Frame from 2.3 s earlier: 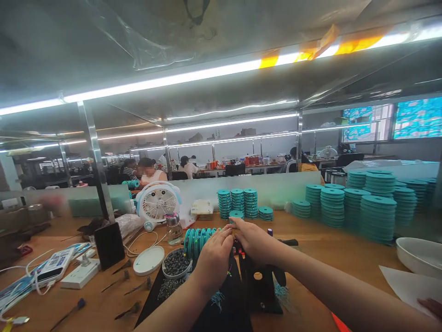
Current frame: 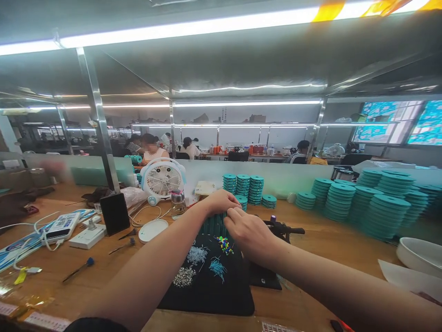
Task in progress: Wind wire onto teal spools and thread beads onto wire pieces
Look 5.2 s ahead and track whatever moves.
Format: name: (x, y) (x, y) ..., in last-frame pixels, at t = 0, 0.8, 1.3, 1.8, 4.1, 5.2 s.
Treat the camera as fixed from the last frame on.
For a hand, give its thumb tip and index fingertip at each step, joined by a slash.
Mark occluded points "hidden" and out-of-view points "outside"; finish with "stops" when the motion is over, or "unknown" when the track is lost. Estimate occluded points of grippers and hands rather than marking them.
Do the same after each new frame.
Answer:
row of teal spools: (216, 224) (212, 225) (219, 223) (218, 227) (221, 223) (229, 221)
right hand: (237, 224)/(231, 230) (225, 226)/(223, 231) (217, 241)/(213, 243) (207, 269)/(206, 272) (213, 254)/(210, 251) (237, 203)/(242, 207)

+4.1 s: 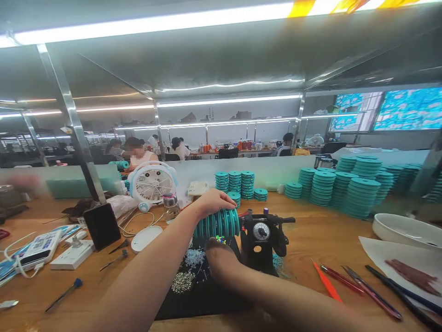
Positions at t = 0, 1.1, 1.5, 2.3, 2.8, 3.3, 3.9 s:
left hand: (235, 208)/(237, 207) (238, 206)/(237, 206) (231, 203)/(232, 198) (231, 202)/(231, 197) (225, 209)/(231, 193) (226, 230)/(236, 218) (230, 210)/(235, 209)
right hand: (211, 255)/(208, 253) (230, 201)/(235, 205) (233, 207)/(237, 211) (232, 206)/(234, 210) (233, 207)/(234, 209) (245, 217)/(231, 207) (249, 221)/(231, 208)

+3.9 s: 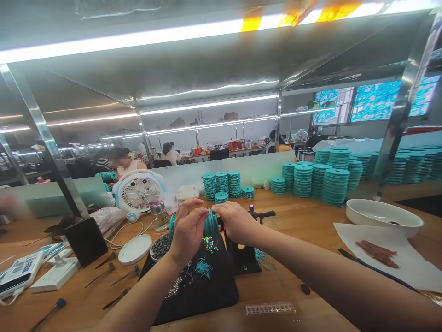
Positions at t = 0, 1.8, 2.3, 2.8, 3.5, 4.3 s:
row of teal spools: (195, 224) (197, 229) (200, 229) stops
left hand: (205, 214)/(210, 213) (208, 215)/(211, 217) (208, 215)/(212, 216) (207, 217)/(213, 217) (207, 217)/(214, 216) (197, 211)/(206, 202)
right hand: (228, 222)/(211, 212) (196, 250)/(198, 243) (202, 252)/(201, 255) (214, 210)/(214, 214) (210, 214)/(211, 218) (210, 215)/(209, 219)

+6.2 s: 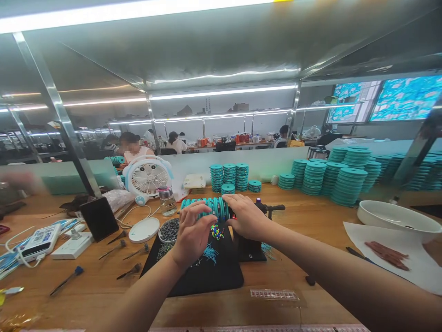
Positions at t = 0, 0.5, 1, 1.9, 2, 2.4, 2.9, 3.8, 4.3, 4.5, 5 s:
left hand: (210, 220)/(218, 219) (210, 218)/(218, 219) (212, 206)/(215, 206) (213, 204)/(215, 205) (213, 204)/(215, 204) (212, 205)/(217, 205) (212, 205)/(219, 203) (205, 200)/(212, 194) (204, 195)/(210, 191) (204, 195)/(211, 190) (201, 200)/(211, 190)
right hand: (232, 219)/(221, 198) (224, 212)/(223, 197) (210, 240)/(207, 240) (204, 236)/(207, 234) (206, 235)/(208, 235) (218, 218)/(215, 223) (217, 200)/(216, 204) (214, 204)/(215, 209) (213, 201)/(212, 206) (213, 203)/(213, 206) (214, 206)/(213, 207)

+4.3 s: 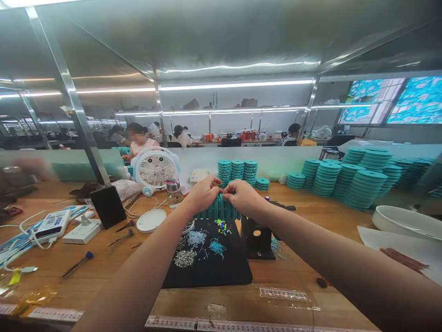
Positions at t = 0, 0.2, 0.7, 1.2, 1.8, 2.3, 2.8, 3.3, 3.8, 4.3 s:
left hand: (215, 188)/(222, 185) (216, 189)/(223, 184) (213, 193)/(223, 184) (216, 210)/(227, 203) (218, 211)/(226, 207) (219, 199)/(223, 200) (218, 200)/(221, 200) (217, 201)/(221, 201) (218, 200)/(222, 201) (217, 200)/(225, 199)
right hand: (225, 195)/(224, 200) (225, 197)/(225, 201) (225, 200)/(225, 201) (238, 218)/(233, 196) (234, 217)/(233, 185) (228, 250)/(224, 253) (214, 234)/(217, 231) (216, 234)/(219, 233) (210, 240)/(207, 240) (223, 194)/(222, 197)

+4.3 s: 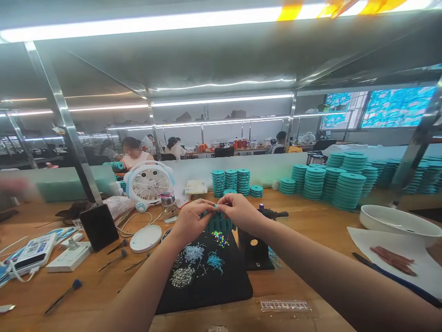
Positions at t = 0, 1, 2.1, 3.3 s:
left hand: (213, 212)/(220, 210) (212, 212)/(221, 211) (202, 208)/(210, 195) (201, 206)/(211, 194)
right hand: (218, 205)/(218, 209) (217, 207)/(217, 211) (214, 209)/(212, 211) (210, 210)/(212, 209)

